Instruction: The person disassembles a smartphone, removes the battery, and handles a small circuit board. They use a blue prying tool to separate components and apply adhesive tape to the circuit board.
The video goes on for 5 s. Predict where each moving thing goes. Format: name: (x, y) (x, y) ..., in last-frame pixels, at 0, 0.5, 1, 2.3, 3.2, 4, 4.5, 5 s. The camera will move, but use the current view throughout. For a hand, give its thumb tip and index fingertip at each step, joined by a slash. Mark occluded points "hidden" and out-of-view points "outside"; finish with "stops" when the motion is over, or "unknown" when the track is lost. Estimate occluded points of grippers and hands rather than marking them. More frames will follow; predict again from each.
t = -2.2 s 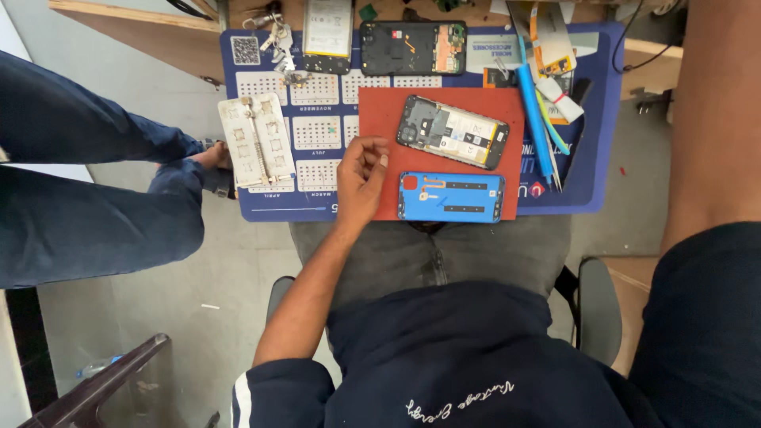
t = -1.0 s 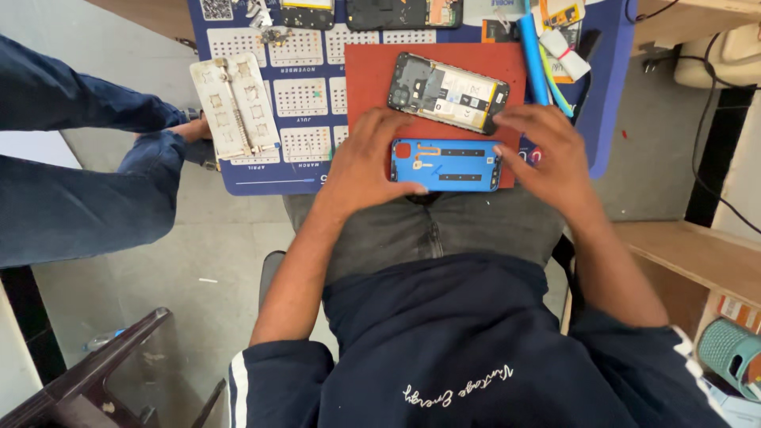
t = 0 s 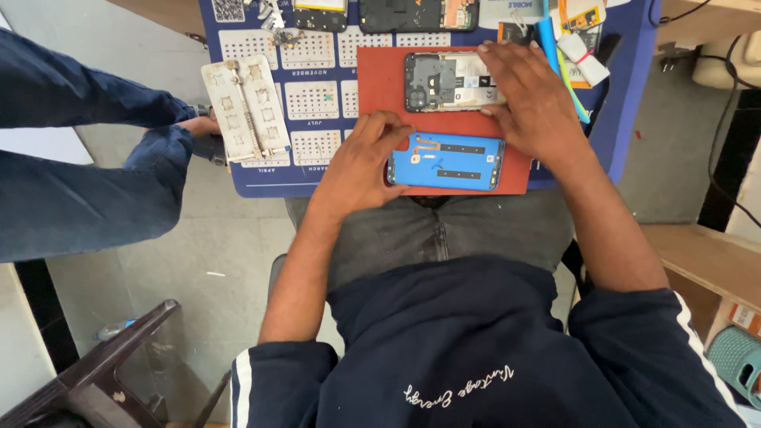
opened smartphone with exposed battery: (461, 81) (461, 81) (467, 81) (445, 100) (440, 97) stops
blue pen-shaped screwdriver: (551, 50) (540, 47) (583, 68) (638, 12) (626, 12) (617, 24) (601, 46) (581, 56)
left hand: (401, 188)/(412, 131) (405, 182)/(408, 117) (444, 113)/(445, 57) (446, 144)/(459, 73) (449, 136)/(457, 70) (445, 133)/(452, 70) (440, 109)/(448, 64) (463, 68)/(475, 46)
right hand: (486, 113)/(482, 50) (543, 80)/(559, 52) (553, 80)/(569, 36) (554, 44)/outside (521, 65)/(609, 4) (491, 83)/(556, 53) (502, 74)/(562, 31) (519, 71)/(587, 27)

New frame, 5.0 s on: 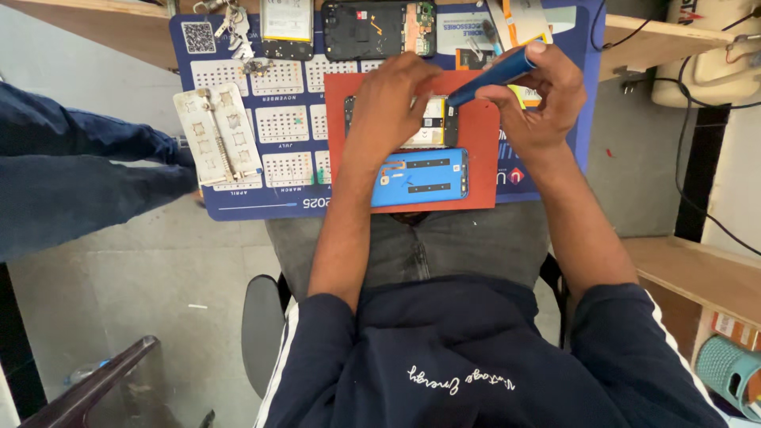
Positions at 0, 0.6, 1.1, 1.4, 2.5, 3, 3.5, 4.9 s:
blue pen-shaped screwdriver: (492, 77) (494, 79) (529, 72) (506, 75) (483, 100) (493, 93) (492, 97) (512, 87)
left hand: (428, 93)/(437, 72) (432, 115)/(442, 93) (432, 109)/(428, 108) (432, 146)/(433, 146) (417, 136)/(408, 135) (428, 143)/(436, 112) (435, 137)/(439, 122) (434, 110)/(401, 37)
right hand: (478, 94)/(535, 52) (480, 98)/(530, 51) (526, 65)/(599, 27) (502, 67)/(557, 23) (467, 109)/(506, 76) (485, 101)/(531, 56) (484, 105)/(528, 61) (505, 83)/(564, 30)

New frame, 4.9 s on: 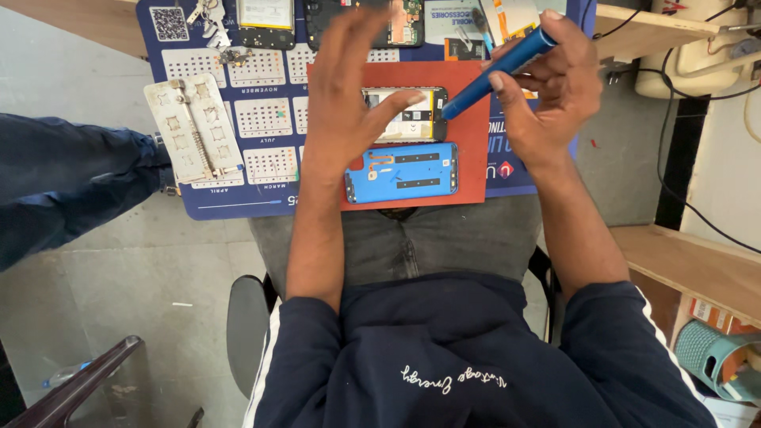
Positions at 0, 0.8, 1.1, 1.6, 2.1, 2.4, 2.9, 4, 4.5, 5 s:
blue pen-shaped screwdriver: (498, 74) (467, 103) (471, 100) (474, 95) (514, 78) (505, 81) (482, 92) (468, 116) (469, 116) (501, 99)
left hand: (420, 99)/(384, 22) (380, 140)/(321, 49) (357, 148)/(258, 76) (412, 90)/(416, 63) (430, 130)/(428, 120) (408, 135)/(402, 135) (424, 167)/(420, 152) (415, 156)/(406, 146) (420, 154)/(417, 140) (430, 149)/(426, 138)
right hand: (491, 70)/(551, 14) (446, 117)/(480, 84) (455, 114)/(492, 78) (465, 107)/(506, 62) (504, 82)/(579, 32) (501, 77)/(561, 24) (474, 90)/(521, 38) (456, 124)/(486, 87) (454, 126)/(485, 88) (495, 98)/(551, 52)

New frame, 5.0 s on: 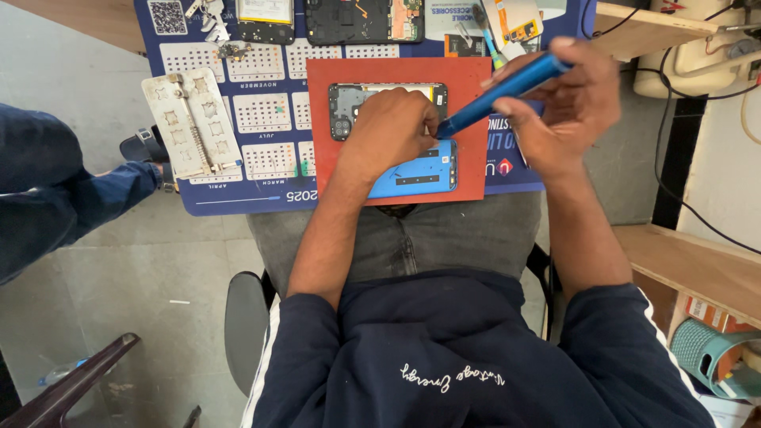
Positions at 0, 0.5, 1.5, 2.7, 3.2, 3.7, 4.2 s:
blue pen-shaped screwdriver: (502, 94) (522, 69) (451, 90) (538, 88) (471, 220) (472, 217) (496, 190)
small black phone speaker module: (440, 107) (440, 107) (439, 122) (475, 114) (440, 181) stops
left hand: (430, 145)/(426, 134) (431, 155)/(427, 145) (420, 126)/(420, 92) (421, 132)/(418, 95) (401, 145)/(389, 111) (404, 144)/(389, 110) (437, 107)/(431, 104)
right hand: (496, 93)/(552, 47) (520, 54)/outside (434, 101)/(447, 93) (499, 101)/(497, 86) (471, 212)/(457, 200) (466, 214)/(456, 198) (473, 180)/(475, 168)

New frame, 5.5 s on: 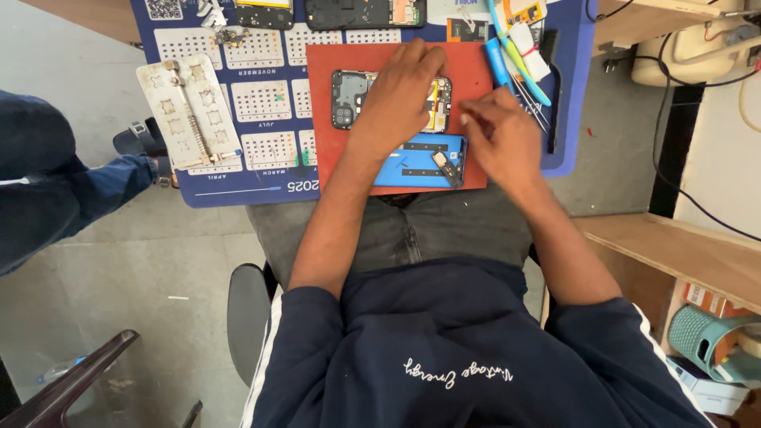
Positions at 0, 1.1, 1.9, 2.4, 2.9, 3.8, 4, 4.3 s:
blue pen-shaped screwdriver: (504, 81) (504, 81) (504, 81) (504, 81) (504, 81) (593, 53) (541, 48) (519, 55)
left hand: (420, 93)/(436, 72) (425, 111)/(436, 89) (435, 99)/(423, 88) (433, 96)/(423, 86) (435, 96)/(425, 86) (434, 99)/(425, 87) (433, 98)/(435, 74) (433, 99)/(439, 77)
right hand: (469, 118)/(466, 101) (437, 114)/(442, 106) (443, 109)/(449, 108) (438, 111)/(454, 112) (436, 110)/(449, 114) (586, 63)/(716, 21) (544, 53)/(637, 8) (519, 52)/(591, 11)

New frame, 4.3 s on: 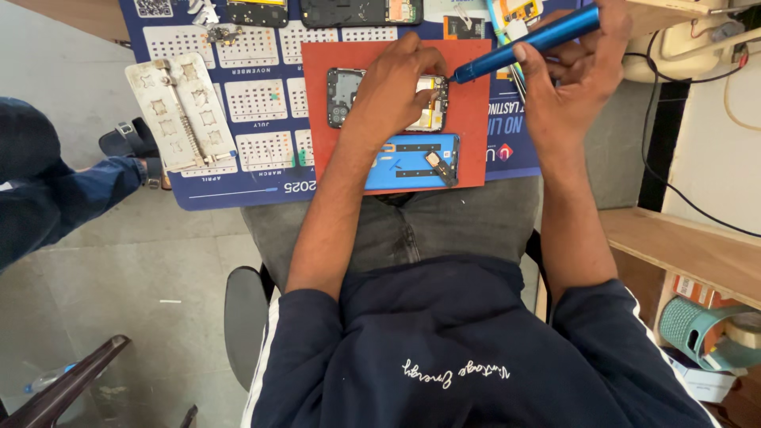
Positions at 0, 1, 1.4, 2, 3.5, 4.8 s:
blue pen-shaped screwdriver: (526, 48) (497, 38) (504, 52) (509, 53) (604, 55) (499, 83)
left hand: (432, 95)/(438, 72) (430, 94)/(437, 73) (434, 102)/(437, 78) (435, 109)/(442, 78) (427, 120)/(422, 110) (437, 108)/(440, 73)
right hand: (520, 46)/(595, 2) (495, 34)/outside (503, 46)/(546, 0) (508, 50)/(552, 6) (622, 52)/outside (449, 98)/(454, 103)

